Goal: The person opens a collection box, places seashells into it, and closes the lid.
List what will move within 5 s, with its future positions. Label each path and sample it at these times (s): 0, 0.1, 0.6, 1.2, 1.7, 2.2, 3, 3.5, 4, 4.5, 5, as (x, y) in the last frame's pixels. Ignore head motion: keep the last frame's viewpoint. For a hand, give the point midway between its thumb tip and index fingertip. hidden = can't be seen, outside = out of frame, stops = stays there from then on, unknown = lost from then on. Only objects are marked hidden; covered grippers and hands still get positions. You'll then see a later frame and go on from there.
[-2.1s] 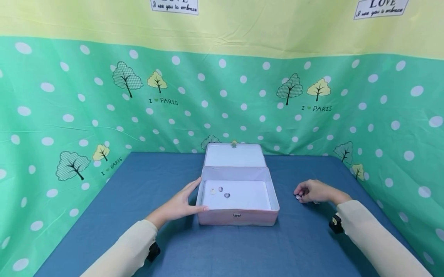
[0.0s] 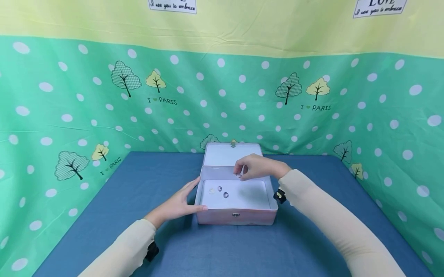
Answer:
purple-rimmed seashell: (239, 175) (237, 177) (231, 182) (229, 191) stops
small white seashell: hidden hidden hidden (299, 190) (299, 190) (299, 190) (299, 190) (298, 191) (299, 190) (296, 183) (283, 173)
right hand: (235, 180) (233, 181) (227, 185) (226, 186) (230, 180) (248, 177) (286, 181) (295, 192) (296, 193) (293, 187) (279, 176)

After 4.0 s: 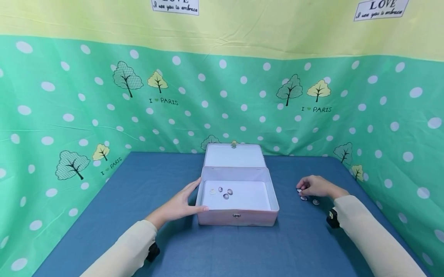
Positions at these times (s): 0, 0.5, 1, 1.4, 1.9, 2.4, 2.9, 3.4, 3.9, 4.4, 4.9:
small white seashell: (300, 191) (297, 184) (284, 174) (267, 171) (244, 175) (228, 184) (221, 192) (217, 201) stops
right hand: (297, 194) (294, 188) (280, 177) (263, 174) (240, 178) (224, 187) (217, 194) (223, 184) (244, 176) (270, 177) (293, 190)

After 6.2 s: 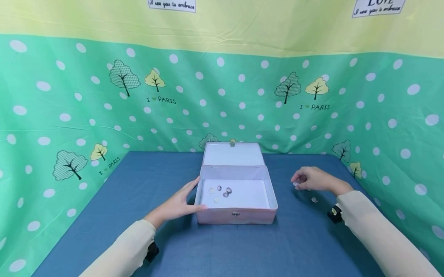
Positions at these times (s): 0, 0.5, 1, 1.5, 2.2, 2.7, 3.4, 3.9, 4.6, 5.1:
purple-gray seashell: (296, 184) (276, 174) (257, 172) (241, 179) (231, 192) (229, 199) stops
right hand: (292, 187) (272, 177) (252, 176) (236, 183) (228, 194) (234, 187) (267, 173) (290, 178) (306, 185) (306, 186)

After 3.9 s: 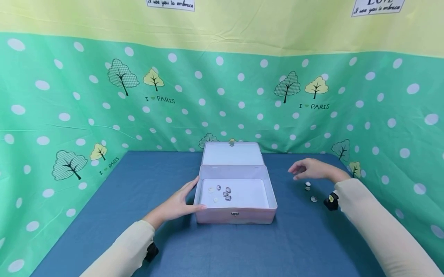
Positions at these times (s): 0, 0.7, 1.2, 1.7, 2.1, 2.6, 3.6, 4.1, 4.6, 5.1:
white seashell with dark rim: (308, 184) (308, 184) (308, 184) (304, 181) (289, 170) (270, 165) (244, 176) (240, 184) (230, 195) (230, 195)
right hand: (289, 177) (305, 185) (305, 186) (300, 181) (285, 170) (265, 166) (239, 178) (237, 179) (247, 176) (268, 177)

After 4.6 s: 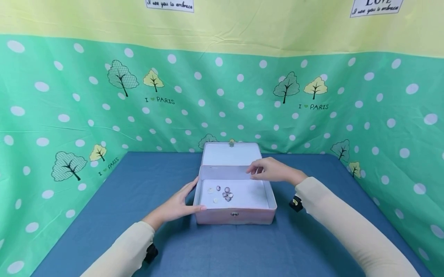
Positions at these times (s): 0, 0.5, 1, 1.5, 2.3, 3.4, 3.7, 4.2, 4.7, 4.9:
lavender seashell: (307, 189) (307, 189) (307, 189) (307, 189) (307, 190) (275, 171) (260, 174) (245, 181) (242, 188) (242, 189)
right hand: (246, 177) (267, 177) (291, 184) (303, 192) (303, 192) (271, 175) (255, 176) (239, 184) (237, 192) (238, 192)

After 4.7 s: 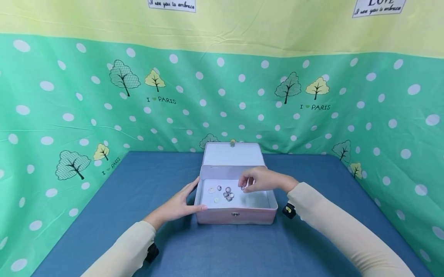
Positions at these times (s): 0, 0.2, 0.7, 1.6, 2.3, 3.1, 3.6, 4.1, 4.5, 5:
lavender seashell: (243, 188) (243, 189) (235, 197) stops
pale lilac seashell: (314, 200) (314, 200) (314, 200) (314, 200) (314, 200) (313, 199) (303, 190) (284, 176) (264, 172) (248, 170)
right hand: (238, 192) (239, 192) (245, 186) (286, 186) (308, 202) (310, 202) (299, 192) (280, 179) (260, 175) (243, 172)

